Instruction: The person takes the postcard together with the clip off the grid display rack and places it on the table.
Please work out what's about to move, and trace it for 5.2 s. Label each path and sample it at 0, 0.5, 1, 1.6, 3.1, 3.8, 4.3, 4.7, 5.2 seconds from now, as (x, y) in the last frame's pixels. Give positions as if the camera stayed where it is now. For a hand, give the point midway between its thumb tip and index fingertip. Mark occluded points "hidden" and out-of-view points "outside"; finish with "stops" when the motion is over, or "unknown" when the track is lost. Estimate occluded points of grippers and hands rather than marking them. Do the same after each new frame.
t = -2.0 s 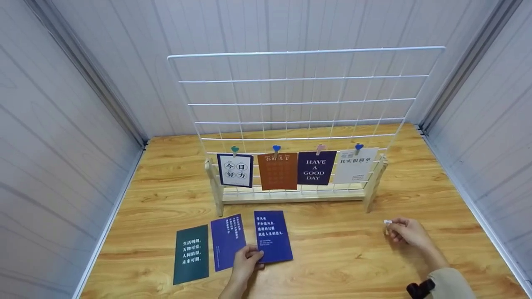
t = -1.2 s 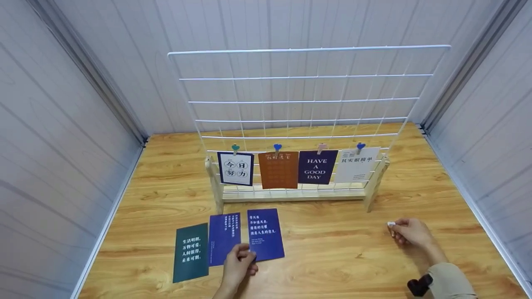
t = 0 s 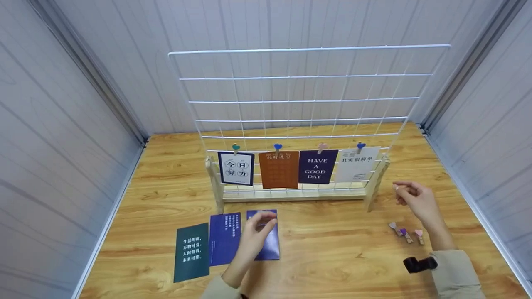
white postcard: (357, 165) (357, 165) (357, 165) (357, 165) (357, 171) (355, 174) (355, 181) (355, 191) (335, 204)
blue heart clip: (361, 147) (361, 147) (361, 147) (361, 147) (359, 147) (359, 145) (362, 143) (366, 148) (370, 159)
left hand: (274, 217) (313, 206) (334, 198) (336, 179) (339, 173) (339, 177) (337, 184) (335, 194) (318, 206)
right hand: (392, 184) (377, 165) (371, 153) (359, 145) (356, 144) (357, 143) (359, 142) (364, 146) (368, 157)

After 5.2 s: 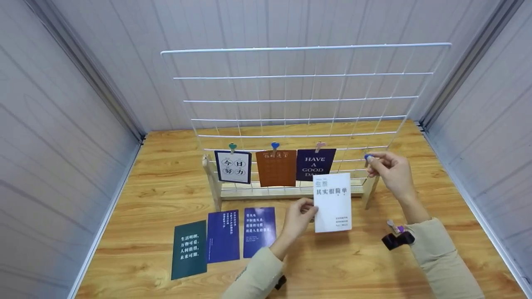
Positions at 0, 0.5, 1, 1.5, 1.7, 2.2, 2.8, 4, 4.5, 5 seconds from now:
white postcard: (332, 203) (300, 216) (291, 225) (294, 228) (294, 229) stops
blue heart clip: (367, 158) (377, 178) (381, 199) (381, 218) (381, 221) (382, 227) (384, 227) (382, 227) hidden hidden
left hand: (315, 205) (285, 218) (276, 225) (278, 227) (278, 228) (276, 229) (290, 242) (294, 195) (299, 182) (296, 177)
right hand: (366, 156) (375, 176) (379, 197) (378, 215) (379, 219) (381, 224) (385, 222) (341, 164) (323, 151) (316, 146)

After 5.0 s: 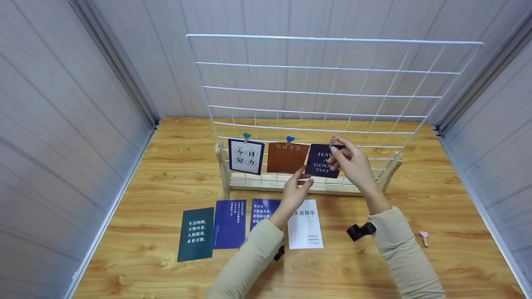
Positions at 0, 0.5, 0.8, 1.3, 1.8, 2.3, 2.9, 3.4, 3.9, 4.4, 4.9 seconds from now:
navy HAVE A GOOD DAY postcard: (324, 161) (323, 160) (324, 160) (326, 162) (327, 165) (327, 166) (327, 170) (327, 173) (321, 180) (288, 193) (219, 198)
pink heart clip: (333, 141) (332, 143) (332, 144) (332, 142) (331, 141) (330, 141) (329, 139) (330, 140) (334, 146) (352, 169) (375, 193)
left hand: (307, 172) (306, 167) (306, 166) (309, 166) (309, 169) (309, 170) (310, 175) (309, 179) (302, 185) (269, 197) (198, 200)
right hand: (330, 142) (329, 141) (329, 141) (329, 140) (328, 139) (326, 140) (325, 138) (326, 139) (332, 143) (348, 167) (371, 191)

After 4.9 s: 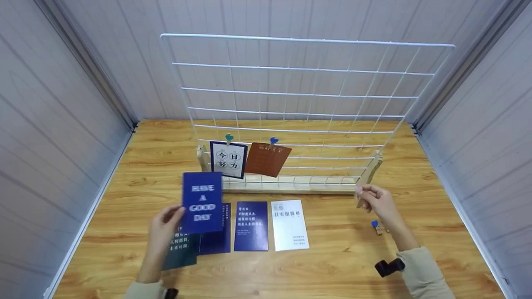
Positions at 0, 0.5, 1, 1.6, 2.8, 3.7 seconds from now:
navy HAVE A GOOD DAY postcard: (202, 203) (134, 223) (121, 240) (125, 242) stops
pink heart clip: (358, 191) (365, 214) (364, 221) (366, 223) stops
left hand: (180, 206) (114, 226) (99, 242) (99, 245) (185, 182) unknown
right hand: (355, 189) (362, 211) (363, 219) (364, 220) (342, 184) unknown

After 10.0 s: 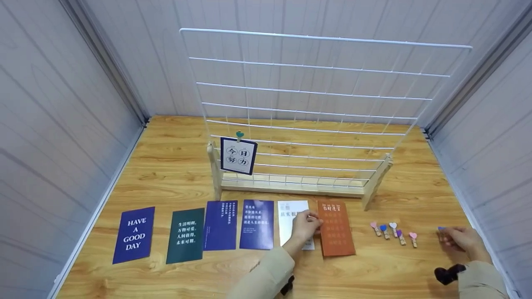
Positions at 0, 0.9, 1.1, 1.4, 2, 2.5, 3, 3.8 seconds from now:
left hand: (318, 218) (315, 215) (311, 211) (288, 196) (230, 167) (215, 157) (218, 158) (219, 156)
right hand: (436, 229) (437, 232) (437, 224) (433, 211) (407, 194) (357, 195) (307, 195) (259, 156)

